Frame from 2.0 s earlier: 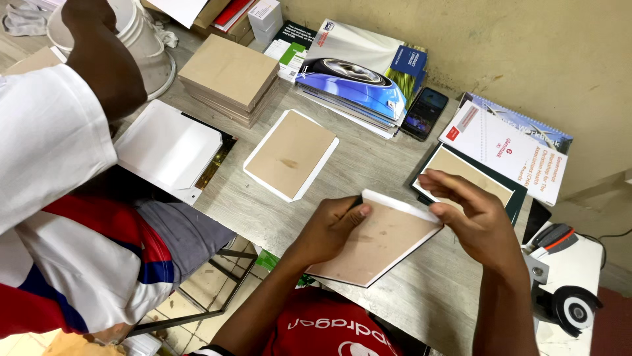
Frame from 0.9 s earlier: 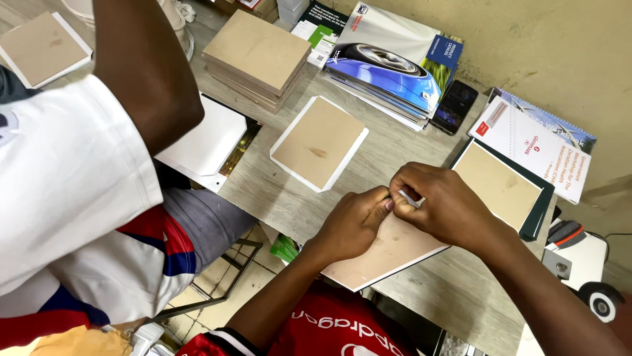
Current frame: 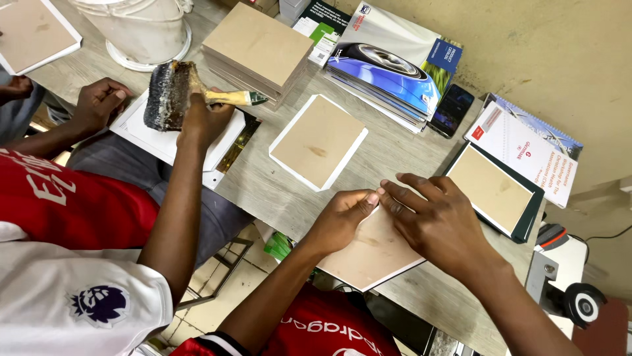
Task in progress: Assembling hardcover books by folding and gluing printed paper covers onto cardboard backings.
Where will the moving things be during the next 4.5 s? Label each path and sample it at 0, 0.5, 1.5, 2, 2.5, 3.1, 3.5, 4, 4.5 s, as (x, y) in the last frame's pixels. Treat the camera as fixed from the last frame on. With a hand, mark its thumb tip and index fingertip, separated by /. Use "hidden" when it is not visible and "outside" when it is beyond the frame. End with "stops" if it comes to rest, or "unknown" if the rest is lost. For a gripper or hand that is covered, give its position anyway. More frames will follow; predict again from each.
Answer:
cardboard panel with dark green paper cover: (373, 252) (389, 229) (384, 244) (368, 250) (379, 245) (386, 236) (383, 234) (386, 233) (386, 239)
left hand: (377, 188)/(381, 212) (360, 185)/(374, 185) (354, 190)/(363, 201) (360, 193)/(362, 197) (364, 189)/(367, 197) (373, 199)/(377, 184) (395, 208)/(401, 196) (397, 212)/(402, 198) (391, 216)/(396, 196)
right hand: (395, 212)/(386, 200) (425, 238)/(422, 221) (446, 236)/(434, 229) (416, 226)/(414, 219) (420, 214)/(422, 210) (416, 209)/(421, 199) (401, 204)/(409, 197) (398, 206)/(412, 194) (401, 211)/(407, 202)

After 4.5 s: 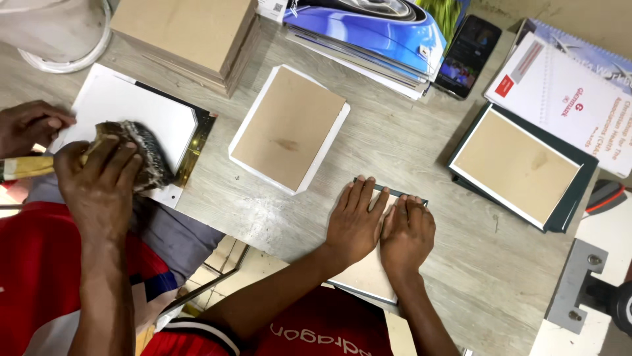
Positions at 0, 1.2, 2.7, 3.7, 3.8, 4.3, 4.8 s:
cardboard panel with dark green paper cover: (375, 245) (370, 241) (376, 241) (371, 245) (371, 248) (596, 209) (520, 169)
left hand: (380, 217)/(386, 191) (377, 214)/(366, 185) (376, 215)/(367, 180) (373, 217)/(358, 193) (371, 217)/(357, 191) (383, 170)/(393, 158) (501, 133)/(477, 122)
right hand: (393, 207)/(401, 196) (396, 211)/(391, 192) (401, 181)/(385, 179) (424, 230)/(421, 228) (424, 220)/(406, 241) (584, 277)/(605, 241) (563, 185)/(581, 187)

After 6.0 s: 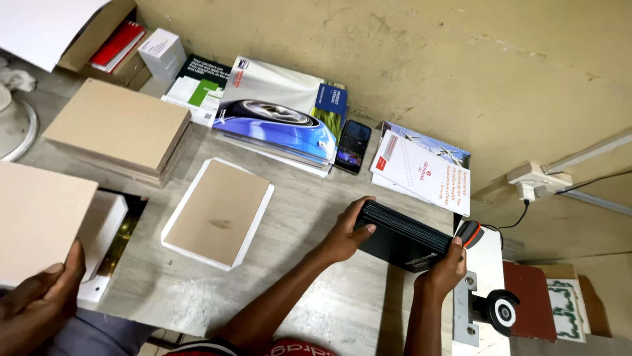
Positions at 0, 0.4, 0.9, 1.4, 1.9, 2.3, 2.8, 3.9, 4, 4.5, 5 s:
stack of dark green book covers: (405, 237) (396, 237) (397, 237) (392, 240) (404, 224) (399, 222) (393, 222) stops
cardboard panel with dark green paper cover: (217, 213) (217, 213) (217, 213) (217, 213) (217, 213) (217, 213) (217, 213) (318, 280) (327, 307) (320, 326) (317, 318)
left hand: (374, 225)/(374, 199) (364, 215)/(365, 198) (348, 204)/(371, 202) (351, 214)/(367, 213) (374, 197)/(358, 208) (388, 181)/(363, 178) (133, 238)/(139, 234) (266, 296)/(227, 259) (287, 294)/(268, 238) (300, 302)/(302, 288) (287, 282)/(292, 268)
right hand: (459, 240)/(449, 248) (450, 245)/(437, 238) (460, 249)/(434, 243) (445, 251)/(433, 253) (459, 235)/(442, 226) (424, 205)/(438, 228) (327, 217)/(321, 221) (330, 276)/(327, 260) (333, 300)/(323, 289) (347, 328)/(338, 315) (345, 312)/(338, 294)

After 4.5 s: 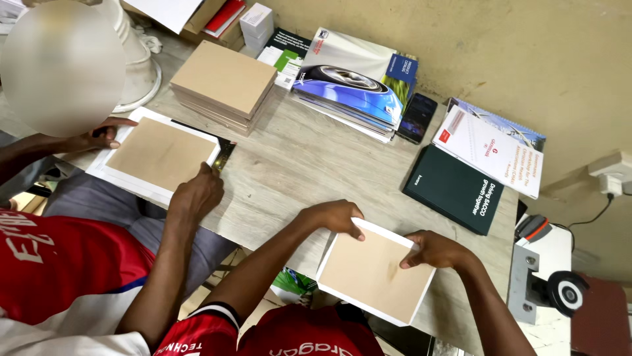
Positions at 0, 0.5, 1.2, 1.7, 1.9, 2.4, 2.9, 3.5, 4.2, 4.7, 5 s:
cardboard panel with dark green paper cover: (375, 271) (372, 267) (375, 242) (372, 244) (373, 245) (375, 245) (375, 244) (375, 244) (376, 246) (373, 245) (375, 267)
left hand: (361, 242)/(363, 233) (349, 228)/(353, 218) (367, 224)/(355, 197) (388, 232)/(393, 218) (390, 232)/(392, 220) (386, 238)/(373, 208) (382, 238)/(374, 208) (383, 237)/(371, 204) (383, 236)/(378, 209) (381, 235)/(378, 213) (389, 248)/(382, 229)
right hand: (405, 268)/(396, 258) (403, 258)/(397, 243) (402, 244)/(406, 223) (392, 233)/(399, 214) (395, 229)/(398, 219) (384, 226)/(398, 217) (383, 225)/(389, 211) (381, 226)/(391, 210) (385, 236)/(412, 223) (384, 310)/(369, 320) (377, 298)/(355, 303)

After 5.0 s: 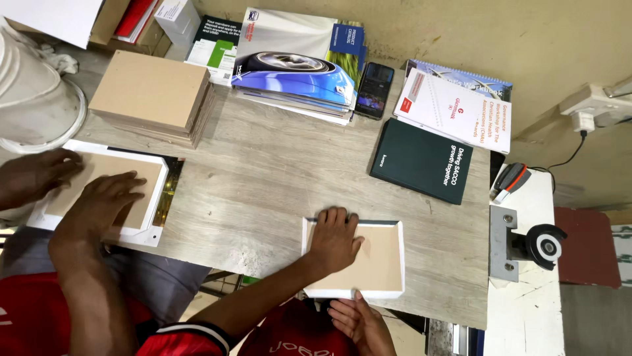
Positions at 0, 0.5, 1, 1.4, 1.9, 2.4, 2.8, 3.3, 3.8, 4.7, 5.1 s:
cardboard panel with dark green paper cover: (354, 258) (387, 280) (346, 274) (342, 262) (349, 235) (348, 232) (349, 235) (349, 236) (349, 234) (351, 233) (354, 235)
left hand: (362, 238)/(352, 220) (383, 263)/(372, 255) (336, 247)/(339, 235) (330, 229)/(326, 212) (328, 206)/(327, 194) (356, 222)/(360, 206) (360, 225)/(363, 212) (363, 226)/(367, 212) (367, 237)/(359, 205) (363, 233)/(334, 198) (364, 234)/(350, 199)
right hand: (357, 292)/(339, 298) (407, 297)/(406, 277) (375, 266)/(362, 248) (377, 255)/(373, 237) (385, 227)/(385, 214) (377, 232)/(381, 211) (365, 222)/(370, 208) (373, 226)/(383, 210) stops

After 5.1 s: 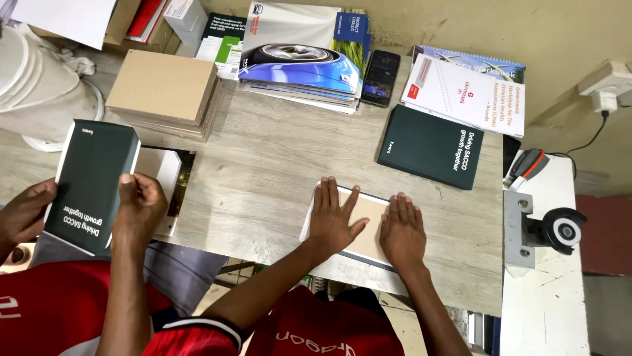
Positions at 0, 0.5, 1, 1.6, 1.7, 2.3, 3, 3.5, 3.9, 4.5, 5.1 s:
cardboard panel with dark green paper cover: (361, 224) (356, 224) (358, 228) (361, 255) (360, 251) (355, 224) (377, 234) (376, 253) (382, 259) (377, 259) (360, 233)
left hand: (371, 222)/(357, 188) (363, 218)/(354, 193) (361, 211)/(349, 193) (359, 208)/(347, 222) (352, 203)/(338, 218) (315, 212)/(309, 229) (361, 182)/(355, 145) (368, 193)/(366, 205) (370, 198)/(357, 213) (363, 199)/(358, 211) (322, 184)/(337, 169)
right hand: (383, 216)/(393, 199) (366, 218)/(362, 190) (387, 275)/(374, 276) (354, 287)/(352, 298) (354, 284)/(350, 290) (415, 197)/(406, 220) (386, 190)/(394, 208) (380, 211)/(370, 200) (378, 214)/(379, 222) (374, 217)/(390, 230) (393, 203)/(398, 218)

